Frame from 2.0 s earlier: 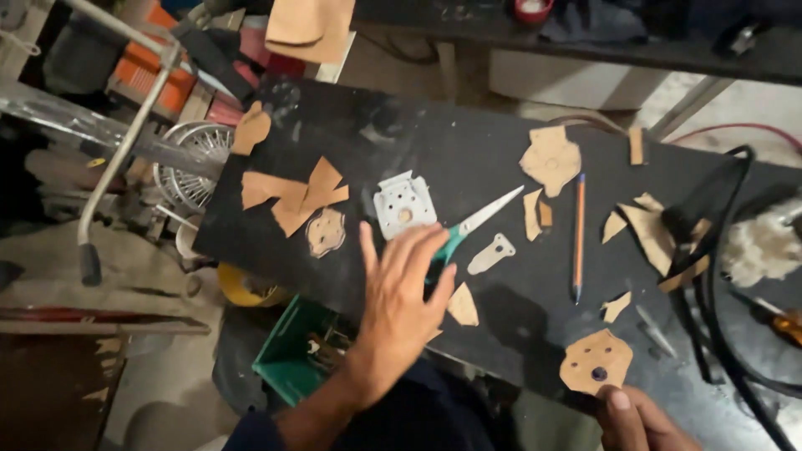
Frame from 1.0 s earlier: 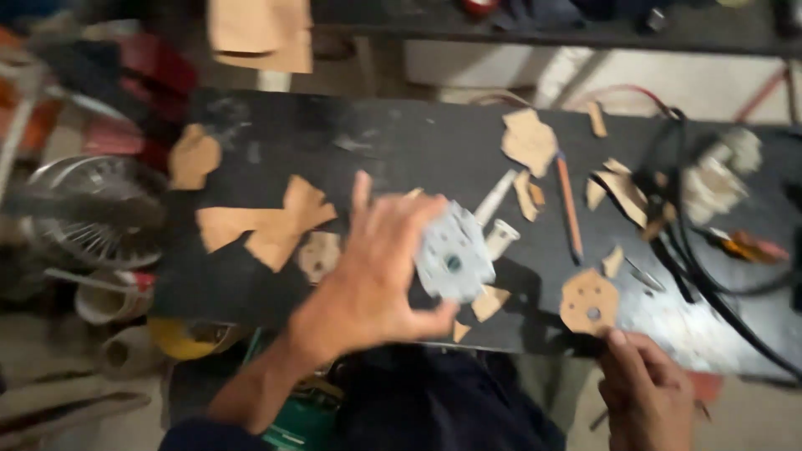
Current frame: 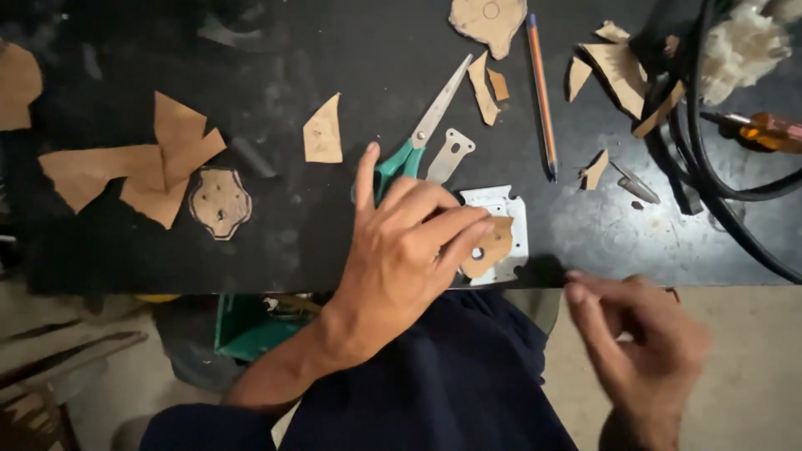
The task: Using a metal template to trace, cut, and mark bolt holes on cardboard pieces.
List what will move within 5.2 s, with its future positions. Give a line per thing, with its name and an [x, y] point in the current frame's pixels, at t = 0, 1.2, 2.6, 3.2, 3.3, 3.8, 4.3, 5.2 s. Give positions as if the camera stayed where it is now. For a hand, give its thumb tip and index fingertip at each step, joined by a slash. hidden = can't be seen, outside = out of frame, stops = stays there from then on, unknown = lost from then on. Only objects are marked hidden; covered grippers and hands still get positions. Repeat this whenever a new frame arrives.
cardboard gasket with punched holes: [486, 244] [493, 227] [488, 232] stops
left hand: [487, 222]/[480, 217] [477, 249]/[468, 230] [455, 312]/[490, 243] [454, 313]/[487, 245] [455, 312]/[485, 244] [454, 308]/[488, 244] [455, 305]/[489, 242] [455, 299]/[490, 244]
right hand: [577, 286]/[580, 277] [522, 258]/[522, 226] [512, 316]/[486, 256] [522, 298]/[493, 260] [521, 301]/[495, 260] [514, 300]/[485, 255] [511, 289]/[485, 253] [511, 289]/[483, 253]

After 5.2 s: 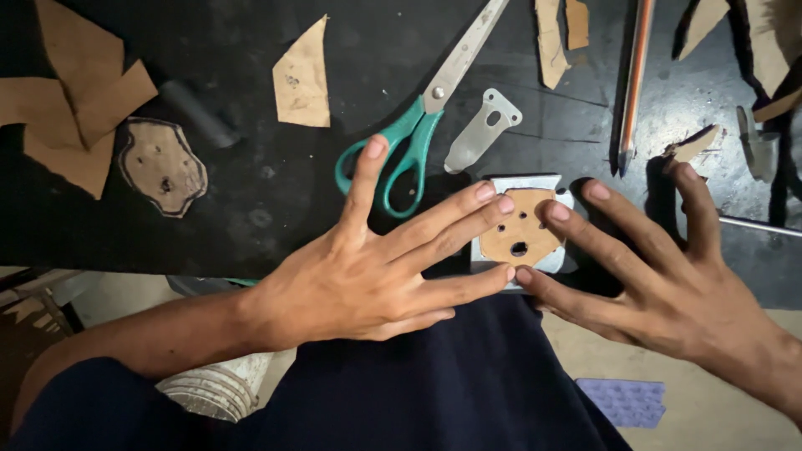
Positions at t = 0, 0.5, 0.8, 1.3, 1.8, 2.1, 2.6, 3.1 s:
cardboard gasket with punched holes: [520, 228] [522, 228] [522, 229] [524, 230] [533, 233] [561, 249] [454, 274] [217, 271]
left hand: [468, 307]/[528, 259] [473, 303]/[528, 259] [466, 303]/[518, 260] [476, 312]/[514, 268] [489, 323]/[520, 273] [557, 287]/[572, 211] [457, 287]/[434, 259] [226, 290]/[240, 253]
right hand: [536, 295]/[514, 264] [547, 285]/[521, 263] [546, 293]/[526, 267] [561, 318]/[623, 256] [694, 253]/[715, 242] [726, 252]/[746, 239] [772, 240]/[770, 240] [470, 274]/[479, 278]

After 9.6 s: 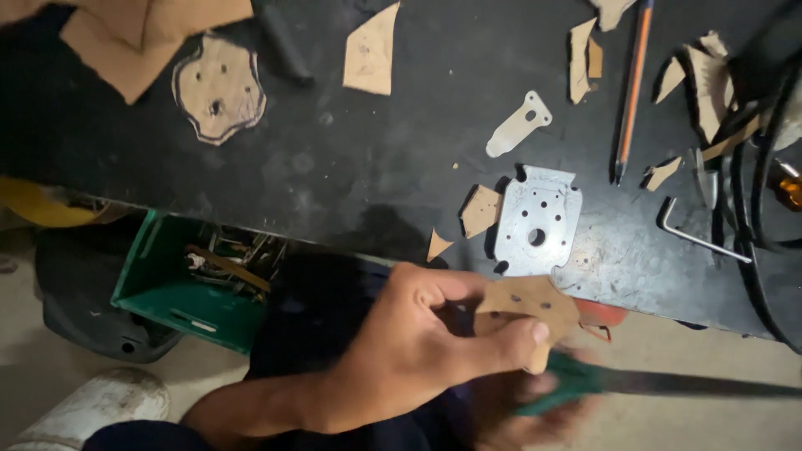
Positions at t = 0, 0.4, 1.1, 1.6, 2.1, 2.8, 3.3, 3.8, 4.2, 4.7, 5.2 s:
cardboard gasket with punched holes: [526, 313] [529, 244] [580, 205] [564, 212] [561, 210] [546, 217] stops
green-handled scissors: [608, 380] [702, 247] [697, 241] stops
left hand: [539, 331]/[524, 348] [537, 256]/[534, 252] [575, 229]/[593, 225] [577, 236]/[595, 219] [572, 228]/[591, 216] [577, 241]/[601, 181] [539, 223]/[541, 218] [535, 222]/[539, 216] [537, 229]/[540, 214] stops
right hand: [570, 363]/[610, 349] [729, 296]/[738, 272] [632, 294]/[638, 255] [605, 263]/[603, 237] [612, 262]/[607, 237] [561, 311]/[559, 247] [551, 308]/[552, 240] [538, 312]/[549, 238] [543, 305]/[551, 237] [535, 307]/[548, 230] [544, 302]/[548, 233]

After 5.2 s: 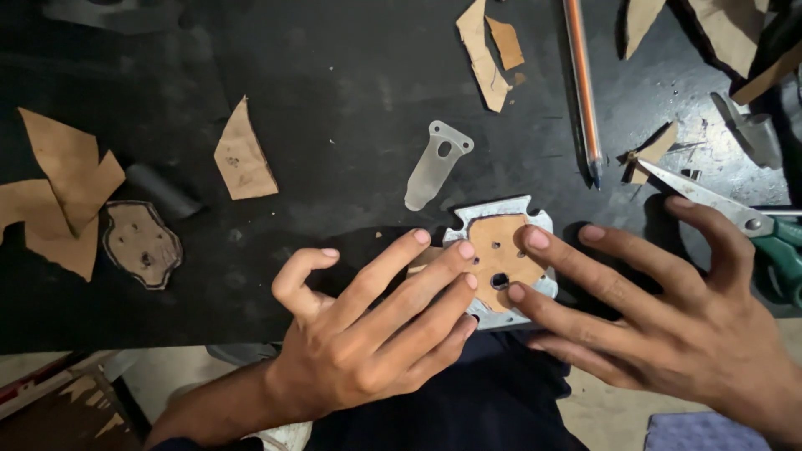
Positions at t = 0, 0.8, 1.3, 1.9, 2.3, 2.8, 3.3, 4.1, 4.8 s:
green-handled scissors: [756, 223] [756, 223] [738, 219] outside outside outside hidden hidden hidden
clear plastic pen cap: [749, 132] [749, 132] [749, 132] [749, 132] [749, 132] [712, 137] [573, 280] [515, 256] [536, 256]
left hand: [466, 310]/[464, 284] [488, 365]/[478, 314] [464, 394]/[475, 317] [455, 375]/[470, 326] [449, 385]/[483, 326] [450, 380]/[482, 324] [446, 376]/[480, 319] [443, 373]/[474, 320] [444, 372]/[464, 321]
right hand: [536, 346]/[510, 277] [566, 374]/[562, 321] [727, 251]/[752, 177] outside [731, 212]/[763, 170] [741, 173]/[763, 132] [567, 319]/[563, 279] [505, 321]/[497, 288] [511, 254]/[593, 280]

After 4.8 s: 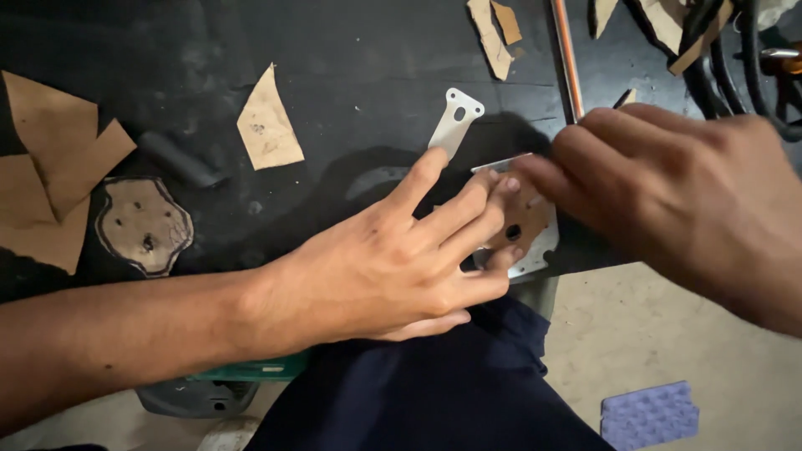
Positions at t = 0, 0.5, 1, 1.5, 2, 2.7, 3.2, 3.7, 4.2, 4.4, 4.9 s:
clear plastic pen cap: [535, 197] [543, 200] [535, 215] [540, 204] [550, 205] [521, 220] [528, 194] [607, 184] hidden hidden hidden
left hand: [466, 314]/[489, 250] [465, 314]/[505, 242] [468, 311]/[498, 240] [471, 320]/[513, 235] [471, 317]/[515, 240] [466, 320]/[473, 252] [464, 324]/[501, 246] [463, 321]/[507, 240] [465, 319]/[483, 249] [463, 322]/[509, 237] [458, 323]/[514, 227]
right hand: [521, 190]/[593, 200] [603, 209]/[553, 200] [545, 273]/[547, 238] [555, 235]/[552, 201] [557, 216]/[547, 195] [510, 234]/[525, 205] [540, 222]/[544, 189] [612, 190]/[609, 170] [602, 219]/[547, 185] [591, 202]/[551, 187] [619, 228]/[552, 198]

